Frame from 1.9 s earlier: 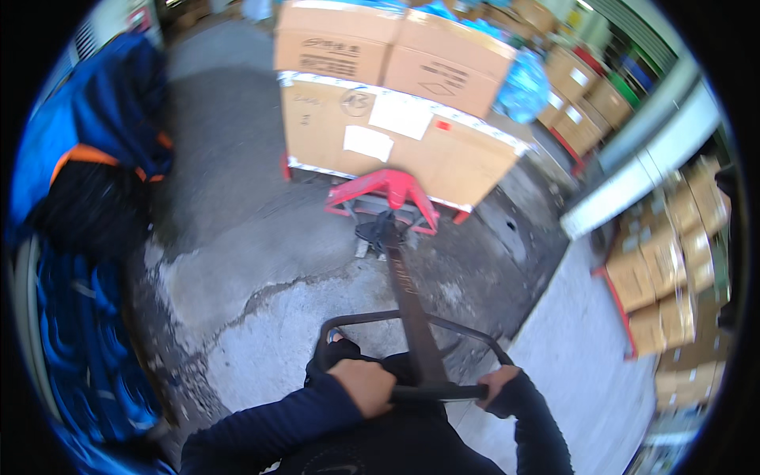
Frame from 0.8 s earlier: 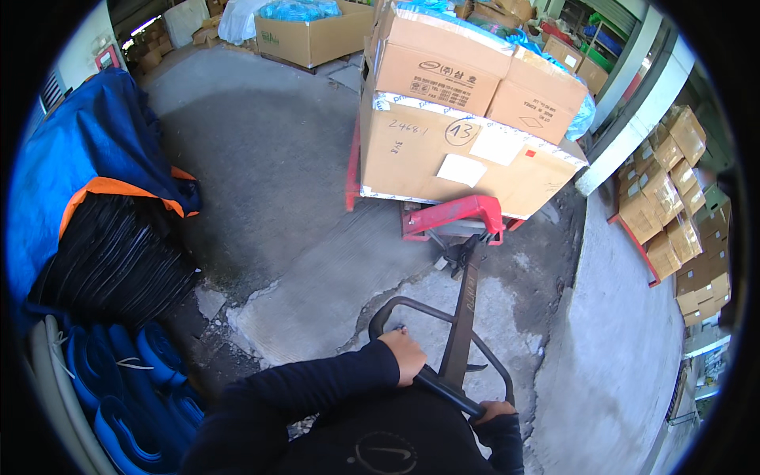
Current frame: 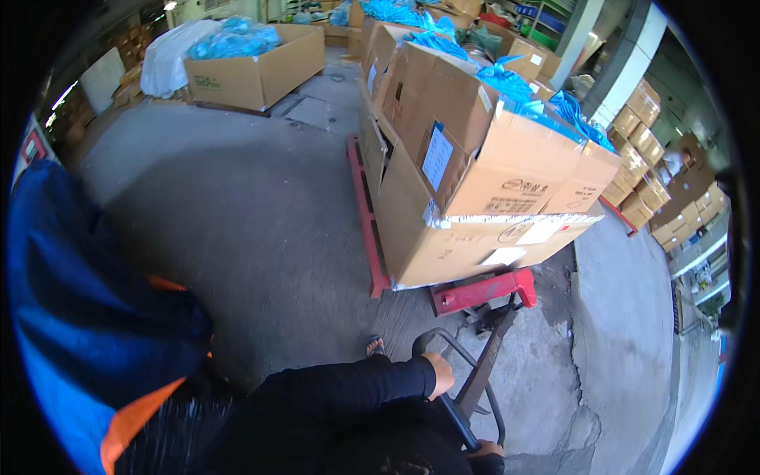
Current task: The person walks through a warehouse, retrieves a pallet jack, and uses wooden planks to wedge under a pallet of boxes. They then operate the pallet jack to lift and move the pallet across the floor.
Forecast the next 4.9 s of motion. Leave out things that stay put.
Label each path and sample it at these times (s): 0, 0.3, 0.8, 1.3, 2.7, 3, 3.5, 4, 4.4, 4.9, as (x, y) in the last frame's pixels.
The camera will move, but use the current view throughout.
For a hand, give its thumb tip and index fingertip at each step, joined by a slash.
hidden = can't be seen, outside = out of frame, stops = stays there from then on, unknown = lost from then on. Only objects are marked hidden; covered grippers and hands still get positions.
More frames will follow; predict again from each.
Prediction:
red pallet jack: (493, 309) (480, 303) (469, 299) (455, 308) (349, 301) (345, 300) (344, 295) (367, 321) (415, 338) (450, 316)
red pallet loaded with cardboard boxes: (463, 178) (431, 153) (408, 152) (412, 149) (368, 143) (374, 130) (358, 143) (374, 199) (439, 242) (502, 255)
left hand: (432, 396)/(435, 389) (396, 345)/(404, 339) (371, 306)/(379, 302) (364, 283)/(371, 283) (280, 133)/(279, 115) (257, 88)/(249, 79) (214, 200)/(233, 174) (239, 355)/(241, 338) (432, 303)/(427, 286) (515, 215)/(500, 210)
right hand: (463, 450)/(474, 449) (422, 419)/(432, 421) (379, 381)/(390, 385) (348, 373)/(360, 383) (204, 347)/(212, 360) (204, 349)/(218, 362) (204, 359)/(214, 367) outside (554, 441)/(561, 438) (624, 262)/(624, 265)

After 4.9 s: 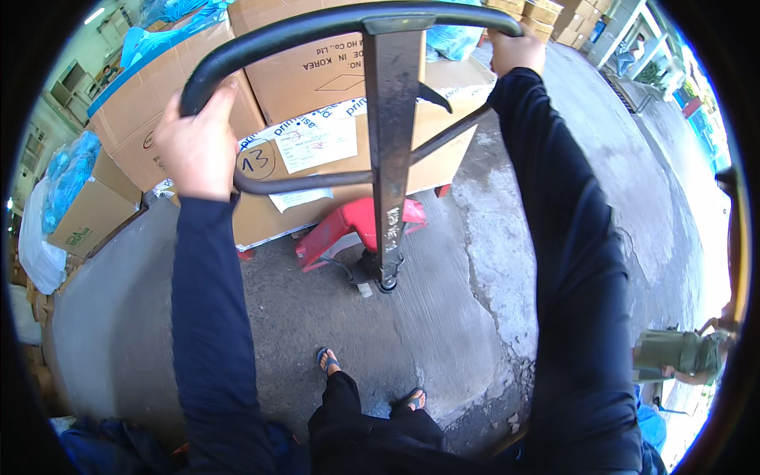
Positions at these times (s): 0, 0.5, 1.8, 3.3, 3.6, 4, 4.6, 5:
red pallet jack: (378, 243) (385, 243) (271, 225) stops
red pallet loaded with cardboard boxes: (309, 131) (284, 121) stops
left hand: (233, 73)/(221, 88) (217, 75)/(208, 92) (467, 238)/(462, 241) (416, 16)/(409, 12) (360, 10)/(352, 8) (361, 24)/(351, 28) (339, 18)/(344, 24) (238, 32)/(236, 37)
right hand: (495, 22)/(502, 28) (483, 21)/(487, 21) (582, 293)/(580, 296) (462, 49)/(464, 52) (459, 59)/(461, 63) (356, 11)/(356, 13) (283, 28)/(283, 29) (230, 51)/(230, 52)

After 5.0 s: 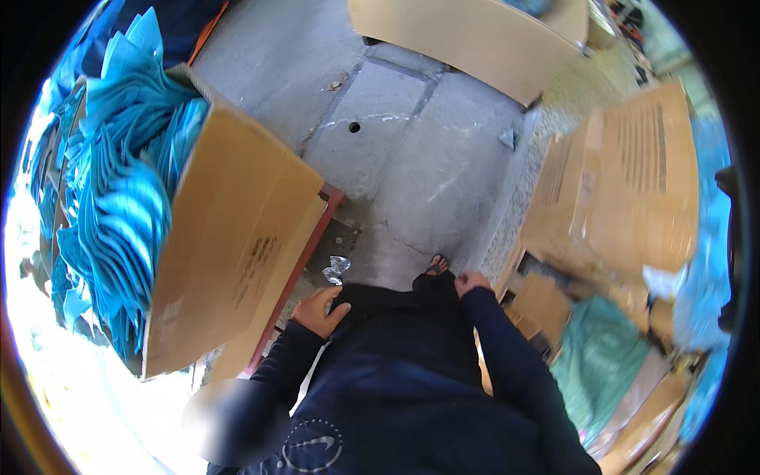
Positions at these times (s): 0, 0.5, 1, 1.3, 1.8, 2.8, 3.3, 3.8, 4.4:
red pallet jack: (102, 151) (102, 151) (102, 151) (102, 151) (102, 151) (102, 151) (102, 151) (94, 162) (102, 168)
left hand: (347, 305)/(337, 287) (368, 113)/(358, 115) (297, 60)/(256, 74) (262, 17)/(230, 40) (196, 41)/(195, 51) (118, 78)/(116, 85) (112, 107)/(116, 115) (63, 142)/(60, 152) (54, 163)/(54, 162)
right hand: (456, 280)/(460, 279) (431, 75)/(436, 75) (380, 22)/(383, 23) outside outside (135, 119)/(136, 121) (44, 167)/(43, 176) (39, 214)/(44, 215) (40, 205)/(45, 220)

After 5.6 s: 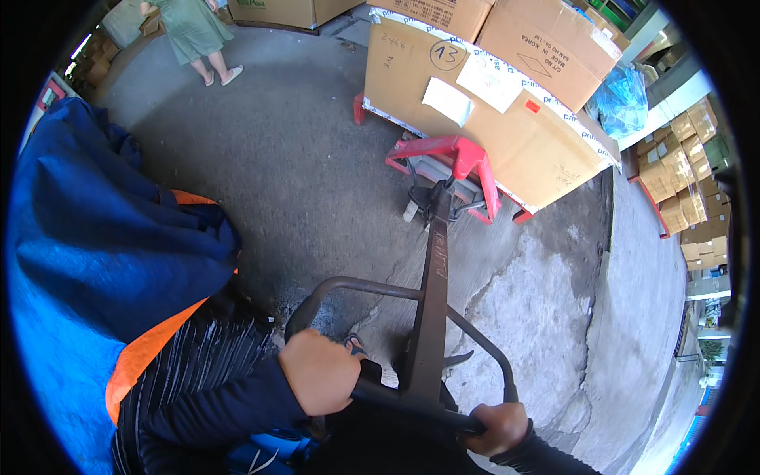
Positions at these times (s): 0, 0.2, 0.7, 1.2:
red pallet jack: (442, 196) (443, 199) (438, 203) (449, 212)
left hand: (347, 392)/(337, 375) (352, 417)/(342, 407) (363, 416)/(353, 410) (396, 417)/(382, 405)
right hand: (463, 435)/(482, 427) (447, 444)/(462, 435) (428, 427)/(429, 422) (481, 417)/(488, 405)

